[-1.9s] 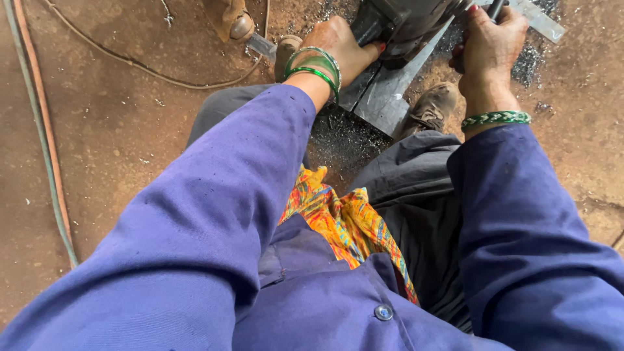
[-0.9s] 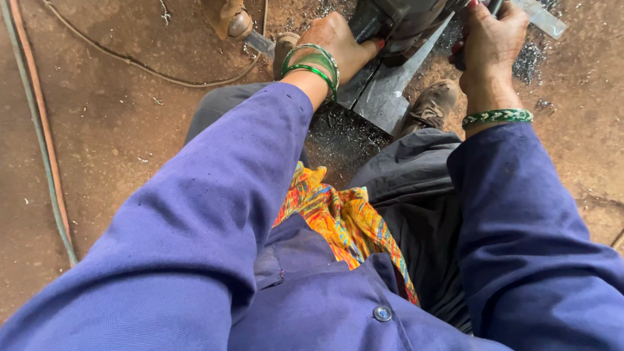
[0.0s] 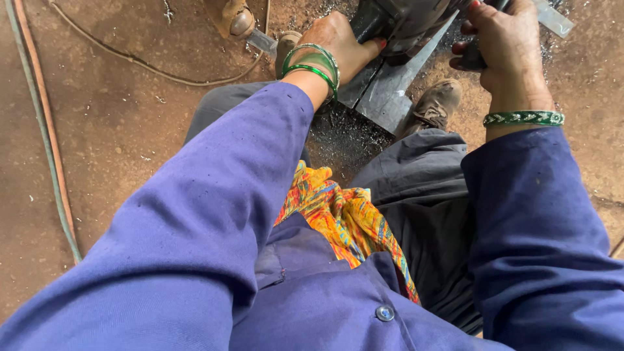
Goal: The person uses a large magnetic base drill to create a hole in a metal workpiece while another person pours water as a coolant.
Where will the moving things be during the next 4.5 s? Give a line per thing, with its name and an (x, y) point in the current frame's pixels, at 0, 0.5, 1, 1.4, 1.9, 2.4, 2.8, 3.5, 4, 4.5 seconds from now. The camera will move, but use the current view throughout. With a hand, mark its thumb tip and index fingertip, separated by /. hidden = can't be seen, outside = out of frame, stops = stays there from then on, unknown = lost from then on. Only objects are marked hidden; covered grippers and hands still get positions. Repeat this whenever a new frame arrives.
drill feed lever with black grip: (495, 10) (498, 6) (497, 6) (494, 14) (491, 10) (487, 6) stops
left hand: (382, 47)/(346, 41) (382, 47)/(346, 41) (381, 46)/(347, 42) (380, 46)/(344, 42) (377, 45)/(340, 39) (376, 49)/(340, 44) (374, 47)/(334, 42) (374, 49)/(333, 45) stops
right hand: (475, 3)/outside outside/(481, 0) outside/(480, 8) outside/(489, 2) outside unknown

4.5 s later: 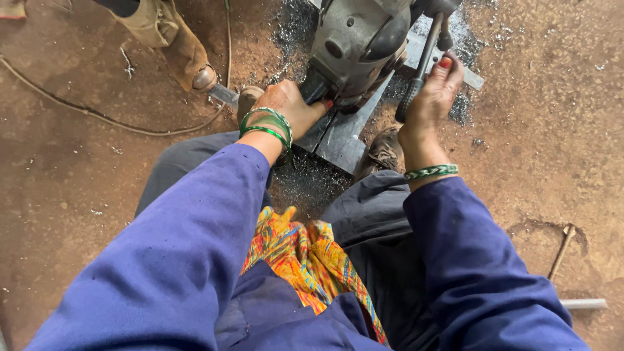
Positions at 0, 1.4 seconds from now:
right hand: (445, 62)/(442, 53) (403, 73)/(399, 90)

